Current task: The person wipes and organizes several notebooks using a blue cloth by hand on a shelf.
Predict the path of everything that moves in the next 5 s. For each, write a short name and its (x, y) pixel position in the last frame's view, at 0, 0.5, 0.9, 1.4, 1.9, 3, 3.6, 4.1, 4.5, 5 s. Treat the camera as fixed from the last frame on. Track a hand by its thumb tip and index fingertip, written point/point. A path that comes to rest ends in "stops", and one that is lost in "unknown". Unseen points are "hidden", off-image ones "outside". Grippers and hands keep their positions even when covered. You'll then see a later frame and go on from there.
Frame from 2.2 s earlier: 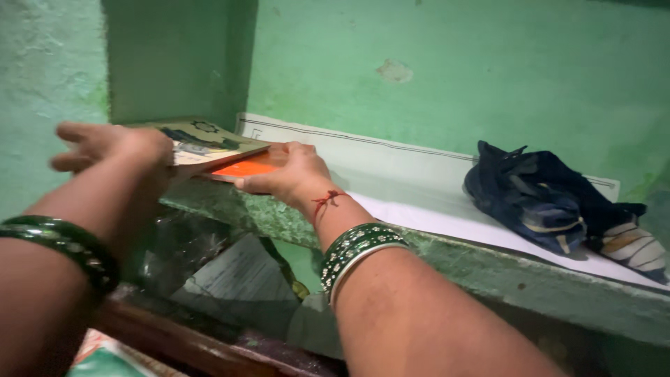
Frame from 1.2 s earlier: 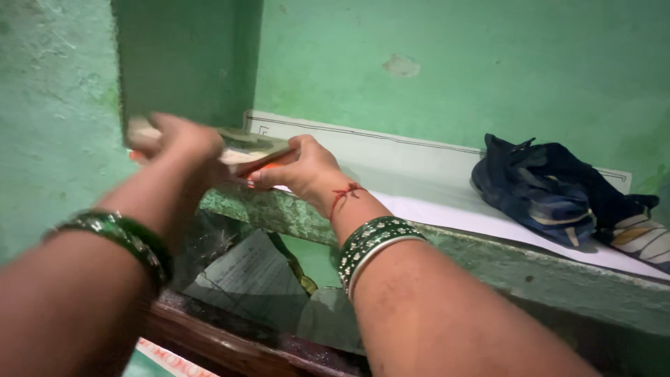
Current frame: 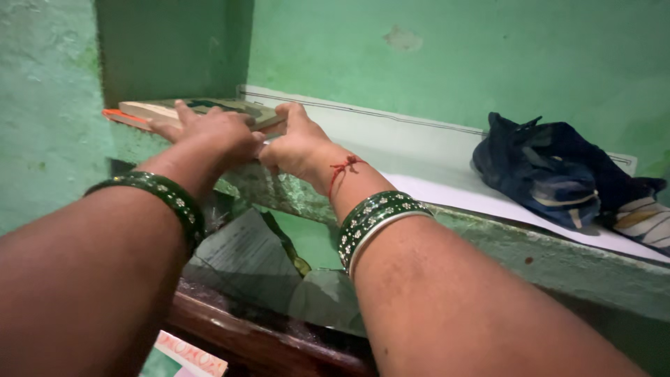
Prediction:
worn beige book with dark cover picture: (204, 109) (209, 107) (226, 116) stops
green and orange graph notebook: (165, 365) (165, 365) (165, 365) outside (63, 348) hidden (597, 112) (532, 156) (526, 159) (449, 155)
blue cloth: (560, 178) (560, 178) (560, 178) (560, 178) (560, 178) (560, 178) (560, 178) outside outside (628, 95)
left hand: (260, 138)/(239, 128) (252, 147)/(234, 125) (155, 256)/(134, 253) (114, 364)/(93, 358) (123, 289)/(102, 281) outside/(320, 19) (415, 82)/(416, 63) (388, 115)/(377, 97) (386, 126)/(376, 110) (376, 124)/(370, 107)
right hand: (264, 160)/(282, 110) (253, 153)/(271, 124) (215, 204)/(213, 190) outside/(185, 335) (171, 326)/(188, 284) outside (596, 173)/(610, 130) (538, 193)/(562, 164) outside (528, 83)/(525, 77)

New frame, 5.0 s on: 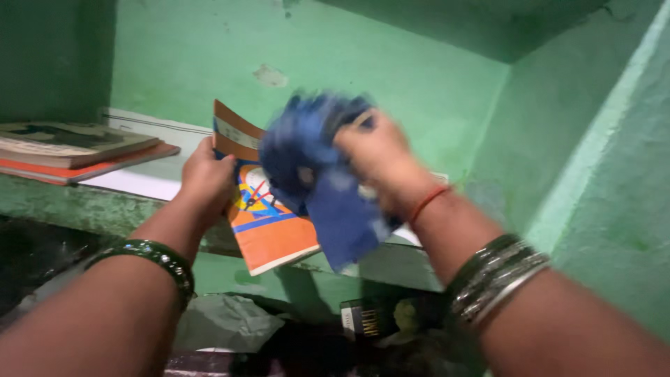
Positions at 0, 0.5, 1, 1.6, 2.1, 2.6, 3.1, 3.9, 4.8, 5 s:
green and orange graph notebook: (256, 199) (254, 192) (248, 199) (253, 200) (256, 193) (328, 194) (293, 233) (294, 217) (332, 190) (340, 186)
blue cloth: (325, 173) (292, 159) (282, 176) (280, 164) (329, 209) (345, 119) (307, 162) (333, 179) (344, 110) (343, 83)
left hand: (233, 156)/(229, 140) (228, 157)/(228, 136) (230, 157)/(225, 139) (228, 161)/(228, 150) (223, 161)/(219, 142) (287, 144)/(276, 133) (276, 170)/(273, 165) (264, 174)/(260, 164) (252, 104)/(249, 99) (255, 97)/(247, 89)
right hand: (337, 134)/(341, 127) (248, 197)/(273, 162) (272, 219)/(265, 180) (264, 188)/(291, 139) (340, 227)/(321, 204) (361, 138)/(351, 103) (287, 172)/(310, 150) (315, 195)/(320, 176) (343, 116)/(332, 88) (357, 104)/(334, 75)

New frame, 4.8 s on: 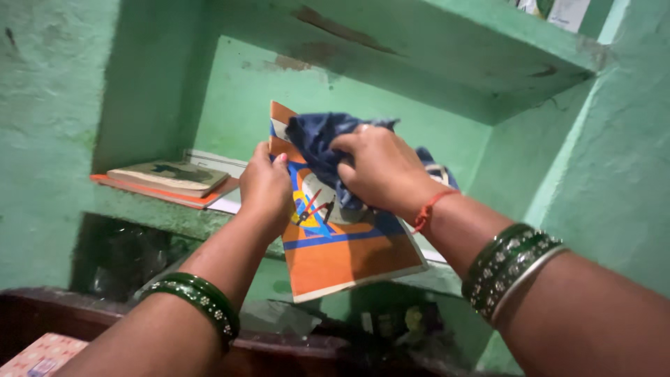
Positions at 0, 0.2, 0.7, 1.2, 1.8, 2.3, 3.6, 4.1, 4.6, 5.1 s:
green and orange graph notebook: (333, 209) (339, 207) (328, 217) (358, 216) (408, 206) (326, 241) (303, 220) (298, 220) (298, 226) (314, 227)
blue cloth: (340, 155) (342, 139) (362, 117) (349, 125) (440, 172) (335, 189) (338, 199) (333, 196) (323, 206) (318, 205)
left hand: (283, 154)/(280, 150) (287, 150)/(280, 144) (275, 159)/(274, 151) (307, 157)/(305, 151) (381, 148)/(380, 143) (295, 184)/(301, 177) (286, 188)/(286, 181) (285, 187)/(288, 180) (288, 187)/(291, 183) (292, 195)/(298, 181)
right hand: (342, 164)/(336, 147) (351, 159)/(338, 142) (369, 133)/(360, 117) (358, 144)/(347, 124) (446, 186)/(435, 170) (331, 201)/(346, 157) (321, 206)/(323, 185) (317, 209)/(319, 190) (308, 214)/(312, 195) (304, 217)/(308, 197)

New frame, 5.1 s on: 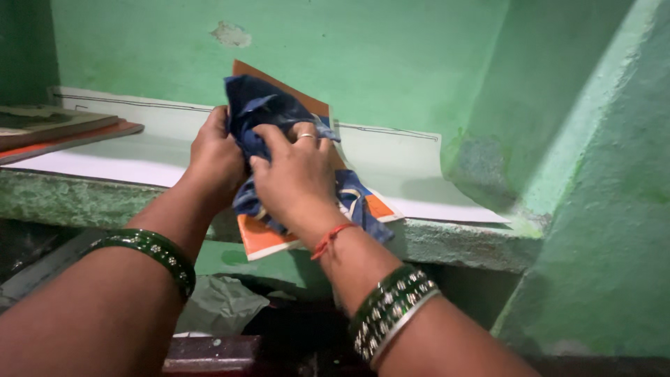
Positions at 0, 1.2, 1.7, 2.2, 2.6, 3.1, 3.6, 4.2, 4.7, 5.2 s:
green and orange graph notebook: (283, 173) (299, 157) (308, 140) (328, 144) (217, 17) (344, 104) (347, 130) (389, 199) (370, 201) (349, 196)
blue cloth: (281, 141) (311, 54) (414, 84) (459, 73) (336, 32) (422, 40) (405, 18) (521, 56) (458, 57) (453, 99)
left hand: (244, 129)/(252, 109) (252, 56)/(264, 38) (229, 57)/(242, 41) (251, 85)/(197, 72) outside (299, 16)/outside outside (379, 73)/(411, 35) (380, 72)/(385, 69) (325, 36)/(330, 33)
right hand: (262, 159)/(266, 130) (316, 96)/(290, 43) (368, 86)/(406, 35) (428, 51)/(431, 24) (381, 114)/outside (378, 54)/outside (385, 20)/outside (483, 60)/outside (408, 87)/(425, 16) (411, 133)/(416, 68)

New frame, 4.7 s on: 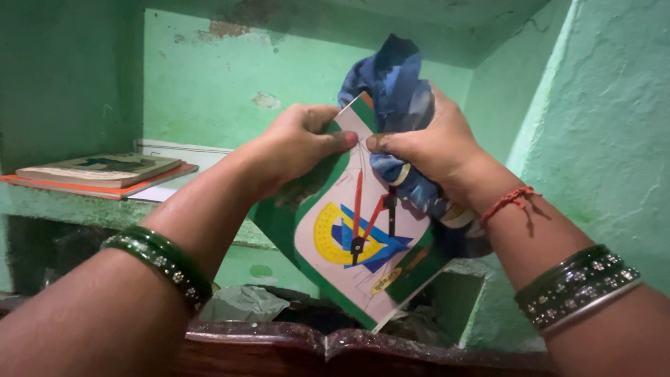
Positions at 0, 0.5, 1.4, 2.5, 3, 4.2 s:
green and orange graph notebook: (354, 220) (340, 217) (313, 211) (359, 152) (307, 81) (252, 196)
blue cloth: (406, 126) (409, 150) (428, 179) hidden hidden hidden
left hand: (355, 137)/(361, 133) (321, 117)/(325, 112) (346, 156)/(342, 128) (323, 95)/(311, 95) (220, 114)/(233, 134) (227, 176)/(224, 181)
right hand: (374, 146)/(385, 100) (380, 174)/(386, 129) (426, 197)/(415, 148) (440, 173)/(425, 175) (363, 111)/(360, 87) (289, 199)/(314, 190)

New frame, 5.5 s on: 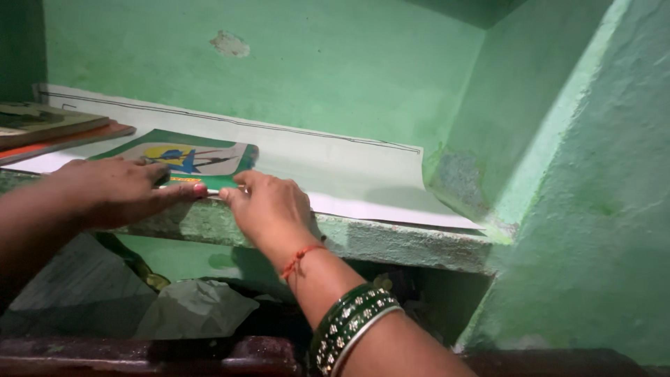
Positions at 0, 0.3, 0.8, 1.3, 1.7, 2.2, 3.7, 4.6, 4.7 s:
green and orange graph notebook: (183, 162) (185, 159) (190, 155) (165, 154) (163, 151) (167, 163) (167, 163) hidden hidden
left hand: (198, 193)/(162, 171) (203, 194)/(169, 170) (183, 187)/(160, 167) (182, 191)/(160, 194) (177, 189)/(170, 182) (60, 260)/(51, 239) outside (304, 209)/(229, 88) (330, 228)/(254, 95)
right hand: (221, 191)/(236, 180) (218, 202)/(239, 186) (197, 192)/(219, 157) (211, 190)/(226, 180) (208, 209)/(222, 175) (69, 257)/(77, 244) outside (331, 101)/(325, 98) (338, 99)/(329, 95)

